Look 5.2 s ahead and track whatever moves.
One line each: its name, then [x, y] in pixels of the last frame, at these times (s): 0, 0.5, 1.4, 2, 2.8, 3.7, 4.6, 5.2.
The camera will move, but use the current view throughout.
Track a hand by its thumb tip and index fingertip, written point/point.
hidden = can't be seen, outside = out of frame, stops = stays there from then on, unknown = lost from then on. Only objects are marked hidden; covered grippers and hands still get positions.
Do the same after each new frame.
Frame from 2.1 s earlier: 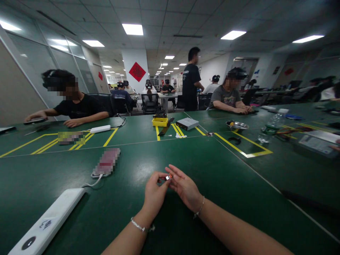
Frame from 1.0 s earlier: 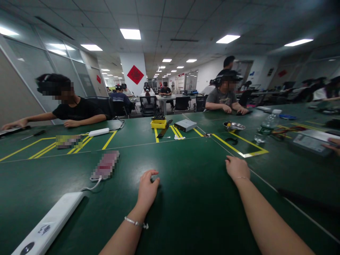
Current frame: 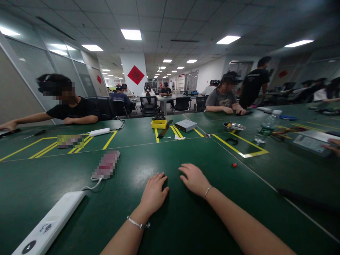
small orange cap: [234, 165] [234, 165] [234, 165] [234, 165] hidden [178, 173] [172, 174] [171, 174]
left hand: [167, 188]/[168, 177] [167, 188]/[168, 178] [168, 184]/[169, 180] [168, 180]/[169, 179] [167, 180]/[166, 176] [168, 180]/[165, 176] stops
right hand: [183, 176]/[180, 168] [233, 162]/[237, 163] [213, 158]/[210, 155] [203, 161]/[202, 153] [192, 164]/[191, 162] [178, 170]/[177, 172] [172, 176]/[173, 176] [173, 174]/[169, 175]

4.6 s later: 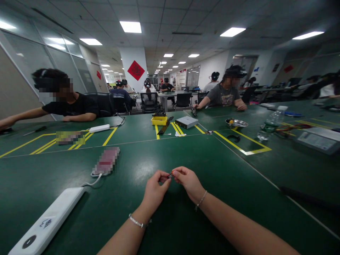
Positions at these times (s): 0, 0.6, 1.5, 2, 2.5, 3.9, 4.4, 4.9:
small orange cap: [172, 172] [170, 172] [170, 175] hidden hidden hidden hidden [231, 161]
left hand: [170, 180]/[169, 178] [169, 179]/[168, 178] [169, 180]/[169, 179] [169, 185]/[169, 180] [168, 185]/[169, 178] [168, 186]/[169, 174] [168, 187]/[170, 175] [174, 185]/[172, 175]
right hand: [172, 173]/[173, 173] [173, 171]/[169, 172] [171, 176]/[169, 175] [224, 156]/[222, 157] [229, 156]/[229, 153] [231, 162]/[228, 161] [230, 162]/[225, 162] [186, 170]/[184, 169]

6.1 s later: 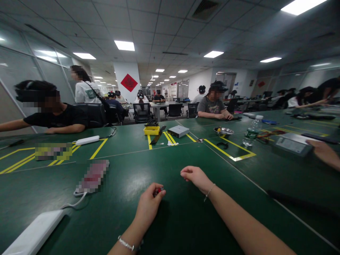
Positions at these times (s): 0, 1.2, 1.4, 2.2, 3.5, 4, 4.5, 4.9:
small orange cap: hidden [170, 183] [168, 184] [165, 185] stops
right hand: [183, 174]/[182, 174] [171, 181]/[170, 180] [169, 186]/[169, 182] [166, 187]/[164, 185] [167, 197]/[160, 185] [167, 194]/[161, 188] stops

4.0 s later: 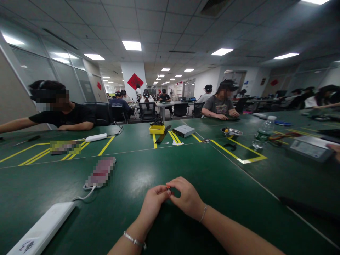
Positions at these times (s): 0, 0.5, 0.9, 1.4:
left hand: [171, 192]/[172, 193] [171, 192]/[173, 193] [171, 192]/[173, 192] [168, 189]/[168, 183]
right hand: [172, 194]/[166, 187] [172, 194]/[167, 189] [172, 194]/[167, 188] [195, 169]/[195, 166]

